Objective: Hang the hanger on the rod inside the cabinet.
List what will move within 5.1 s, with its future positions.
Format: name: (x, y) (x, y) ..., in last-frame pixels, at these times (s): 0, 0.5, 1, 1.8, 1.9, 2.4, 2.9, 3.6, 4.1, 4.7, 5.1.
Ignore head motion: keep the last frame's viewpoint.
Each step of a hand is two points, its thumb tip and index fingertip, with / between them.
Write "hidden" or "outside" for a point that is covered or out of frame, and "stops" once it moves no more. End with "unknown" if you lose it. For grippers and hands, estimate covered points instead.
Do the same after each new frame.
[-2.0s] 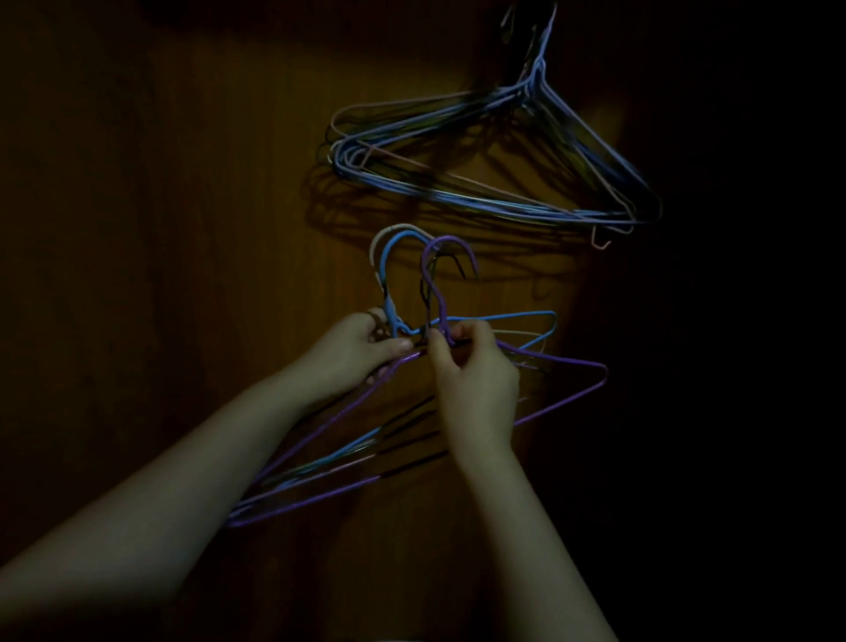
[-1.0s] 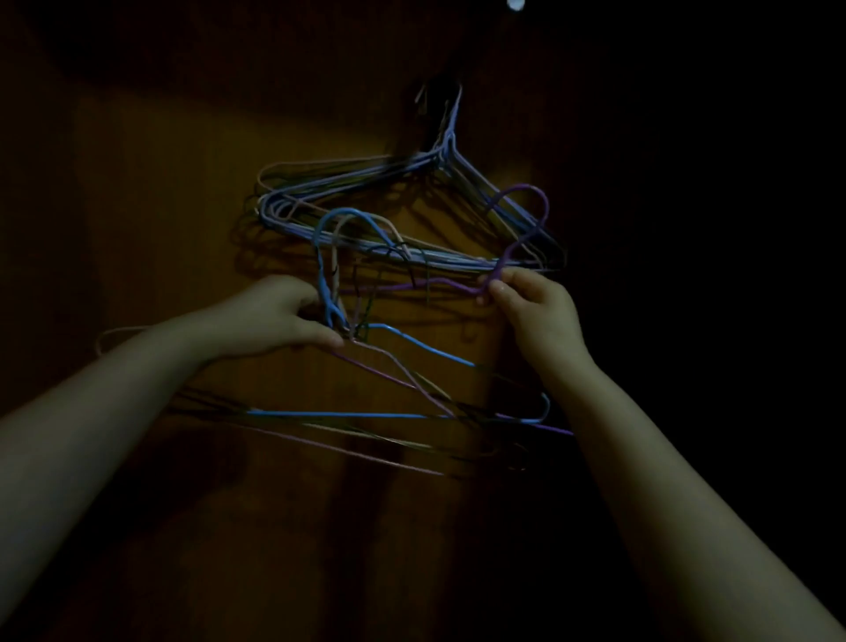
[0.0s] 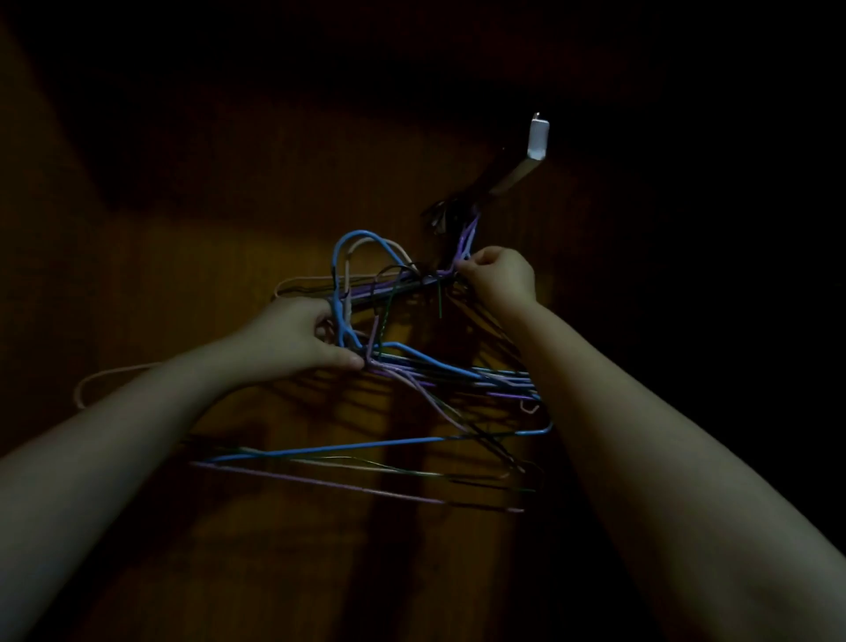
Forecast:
thin pink wire hanger: (364, 426) (374, 474) outside outside (540, 615) (489, 419) (456, 301) (445, 321) (439, 335) stops
dark green wire hanger: (370, 410) (372, 466) outside outside outside (375, 518) (380, 393) (384, 404) (390, 500) outside outside
bright blue hanger: (350, 397) (358, 459) outside outside outside (356, 501) (359, 380) (366, 399) (365, 495) outside (281, 639)
pale cream hanger: (333, 410) (347, 470) outside outside outside (340, 513) (346, 390) (354, 408) (357, 503) outside outside
left hand: (366, 363)/(356, 341) (374, 426)/(370, 405) (382, 600)/(391, 592) (287, 626)/(295, 600) (293, 622)/(306, 605) (374, 454)/(371, 445) (370, 341)/(365, 337) (377, 356)/(374, 353) (376, 457)/(368, 448) (367, 573)/(367, 595) (299, 567)/(311, 573)
right hand: (454, 260)/(458, 273) (476, 314)/(475, 308) (384, 580)/(400, 616) (522, 586)/(522, 573) (540, 552)/(534, 565) (491, 350)/(491, 375) (472, 236)/(473, 253) (456, 255)/(461, 269) (409, 431)/(421, 426) (410, 558)/(427, 587) (428, 589)/(456, 616)

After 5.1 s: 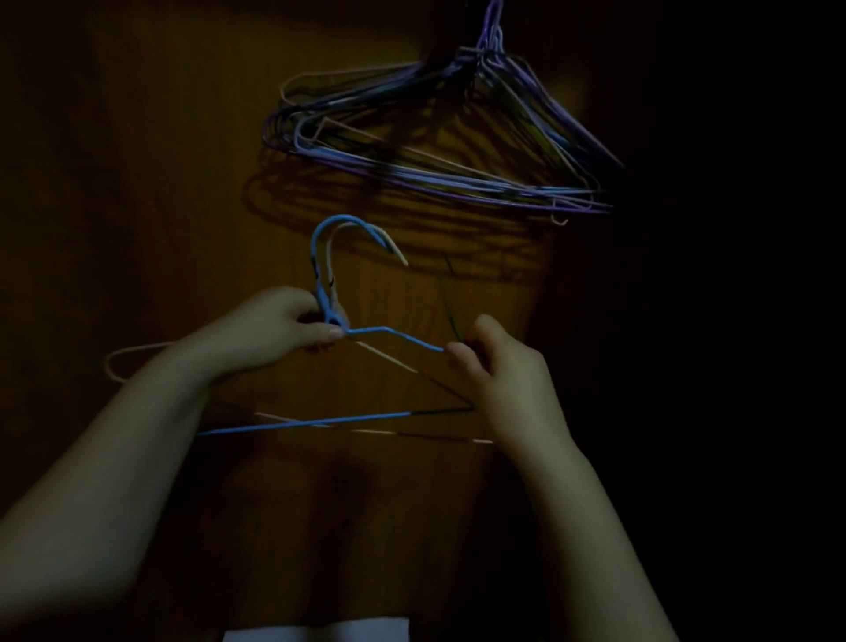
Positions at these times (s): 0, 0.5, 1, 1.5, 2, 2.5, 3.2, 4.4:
dark green wire hanger: (473, 390) (490, 301) (528, 124) (480, 120) (478, 138) (465, 133) stops
bright blue hanger: (333, 375) (368, 328) (398, 164) (400, 153) (402, 182) (421, 288) (418, 347) (511, 201)
pale cream hanger: (330, 381) (362, 336) (392, 169) (394, 156) (399, 190) (417, 292) (384, 359) (408, 226)
left hand: (340, 332)/(351, 331) (376, 276)/(383, 278) (405, 91)/(410, 96) (402, 81)/(409, 84) (406, 116)/(409, 124) (424, 231)/(423, 234) (399, 308)/(416, 295) (417, 155)/(428, 151)
right hand: (448, 340)/(470, 355) (483, 239)/(485, 252) (553, 22)/(544, 39) (494, 22)/(500, 34) (503, 42)/(518, 37) (417, 234)/(442, 218) (423, 292)/(443, 292) (537, 122)/(551, 134)

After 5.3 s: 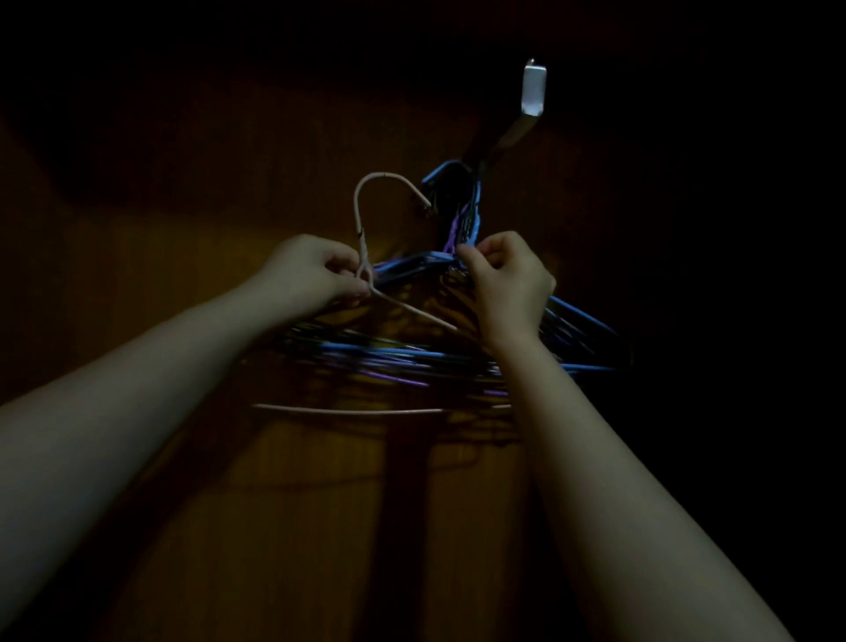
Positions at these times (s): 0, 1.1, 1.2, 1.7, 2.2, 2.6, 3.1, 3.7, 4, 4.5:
bright blue hanger: (463, 311) (442, 311) stops
pale cream hanger: (364, 351) (359, 608) (415, 602) (454, 490) (472, 327) (465, 297) (436, 322) stops
left hand: (366, 279)/(380, 278) (346, 554)/(380, 484) (349, 524)/(372, 451) (426, 399)/(418, 395) (410, 242)/(415, 229) (398, 222)/(397, 223) (375, 265)/(377, 258) (426, 328)/(412, 272) (481, 442)/(483, 369) outside
right hand: (461, 236)/(473, 251) (373, 517)/(383, 513) (396, 504)/(390, 500) (484, 406)/(500, 431) (494, 244)/(513, 271) (476, 207)/(496, 231) (461, 252)/(473, 261) (548, 325)/(553, 308) (613, 451)/(631, 407) unknown

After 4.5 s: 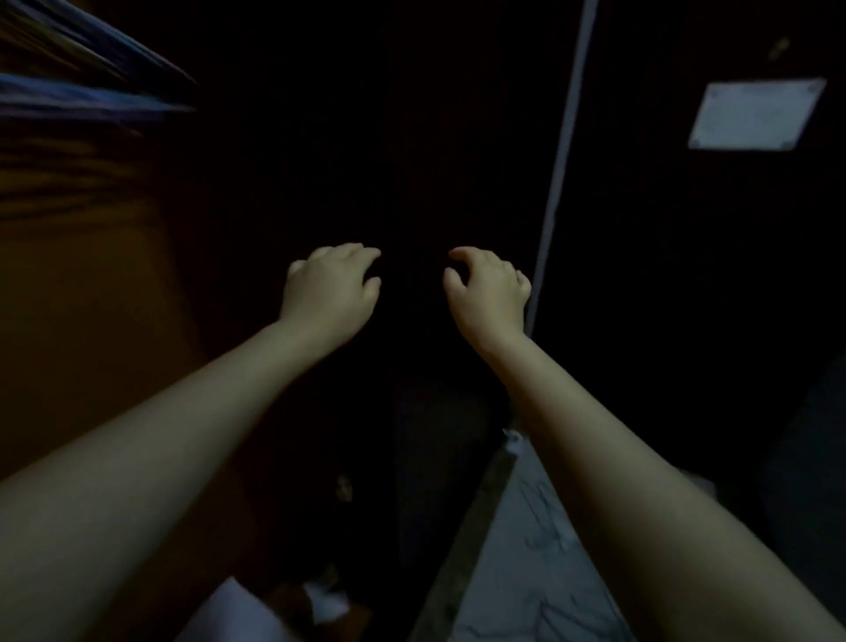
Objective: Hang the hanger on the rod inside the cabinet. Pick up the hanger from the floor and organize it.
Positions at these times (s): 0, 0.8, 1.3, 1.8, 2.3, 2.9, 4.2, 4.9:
red hanger: hidden outside outside outside outside (546, 632) outside outside
left hand: (376, 272)/(376, 240) (616, 462)/(610, 442) (587, 592)/(586, 573) (541, 630)/(539, 607) (514, 631)/(512, 606) (521, 617)/(516, 596) (530, 631)/(531, 617) (515, 635)/(519, 627)
right hand: (452, 263)/(455, 243) (685, 471)/(686, 452) (653, 619)/(657, 605) outside outside/(548, 638) (555, 607)/(553, 614) (545, 640)/(543, 635) outside

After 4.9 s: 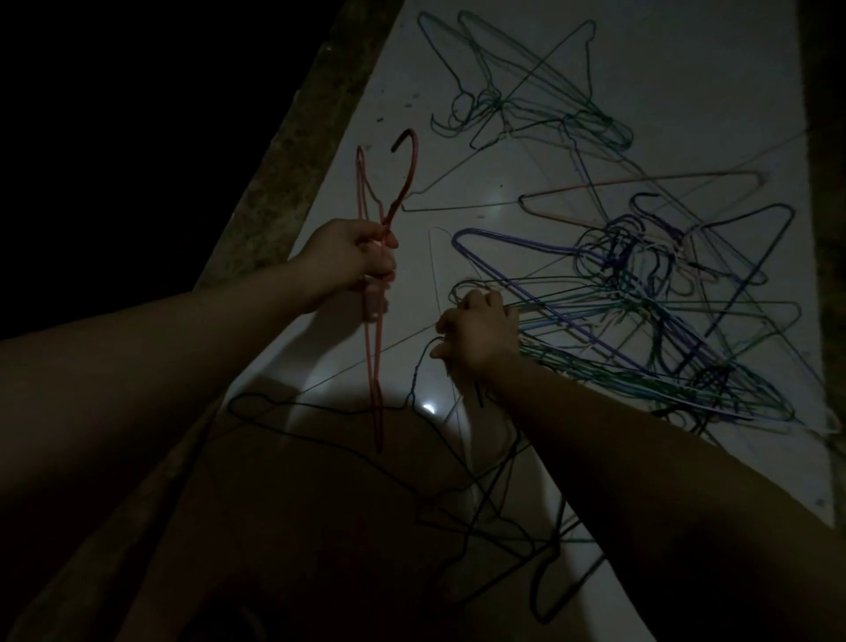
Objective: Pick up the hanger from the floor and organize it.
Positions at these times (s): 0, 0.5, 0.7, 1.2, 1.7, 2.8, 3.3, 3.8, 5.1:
red hanger: (374, 291) (363, 284) (355, 288) (374, 293) (430, 305) (375, 254) (314, 253) (397, 257) (384, 264)
thin dark blue wire hanger: (394, 447) (390, 432) (388, 408) (415, 320) (441, 308) (389, 260) (327, 252) (407, 264) (391, 263)
black hanger: (509, 510) (509, 510) (509, 510) (509, 510) (509, 510) (509, 510) (509, 510) (509, 510) (506, 367)
left hand: (385, 263)/(395, 247) (379, 261)/(387, 244) (376, 256)/(383, 238) (394, 254)/(402, 235) (432, 262)/(428, 233) (374, 193)/(387, 178) (342, 191)/(346, 164) (413, 205)/(419, 183) (382, 178)/(388, 165)
right hand: (431, 347)/(440, 320) (426, 328)/(441, 328) (427, 301)/(439, 311) (456, 184)/(464, 207) (461, 151)/(468, 171) (432, 310)/(426, 298) (432, 294)/(429, 274) (514, 303)/(512, 293) (535, 219)/(540, 211)

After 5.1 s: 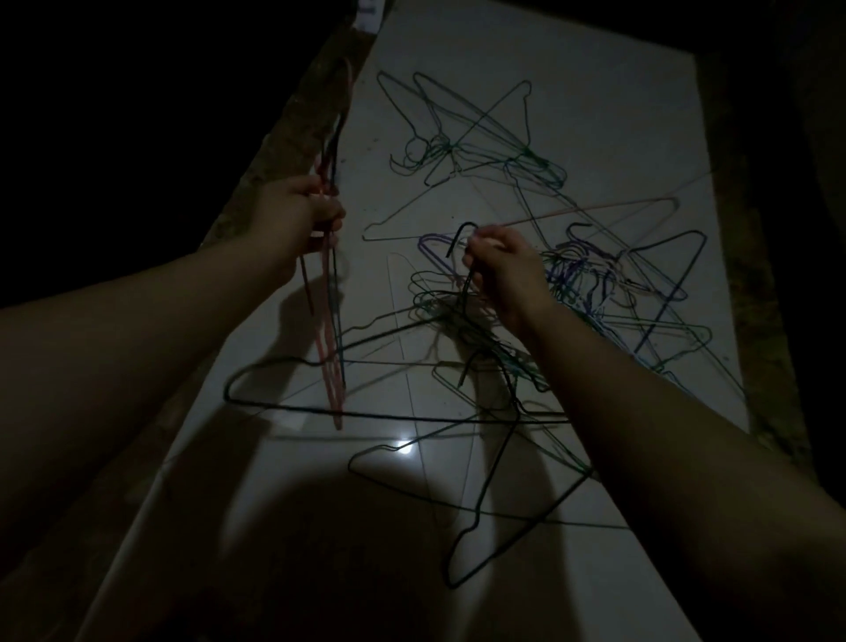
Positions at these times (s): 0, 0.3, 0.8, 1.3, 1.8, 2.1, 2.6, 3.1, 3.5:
red hanger: (326, 271) (320, 266) (397, 273) (392, 281) (371, 286) (371, 284) (364, 284) (355, 280) (362, 281)
thin dark blue wire hanger: (334, 271) (328, 264) (404, 276) (399, 284) (379, 290) (379, 287) (372, 288) (362, 284) (371, 285)
black hanger: (443, 364) (443, 306) (417, 250) (414, 280) (397, 298) (403, 299) (393, 301) (379, 295) (390, 297)
black hanger: (522, 463) (522, 463) (522, 463) (522, 463) (522, 463) (526, 470) (528, 474) (510, 455) (504, 406)
left hand: (335, 206)/(340, 195) (339, 205)/(346, 194) (419, 233)/(437, 215) (415, 246)/(420, 228) (384, 249)/(388, 230) (383, 247)/(395, 233) (378, 247)/(388, 233) (365, 241)/(371, 222) (373, 243)/(384, 226)
right hand: (471, 241)/(474, 233) (501, 182)/(488, 182) (458, 117)/(439, 100) (463, 164)/(459, 143) (501, 356)/(510, 350) (495, 387)/(508, 367) (489, 395)/(510, 382) (493, 366)/(502, 355) (508, 304)/(507, 305)

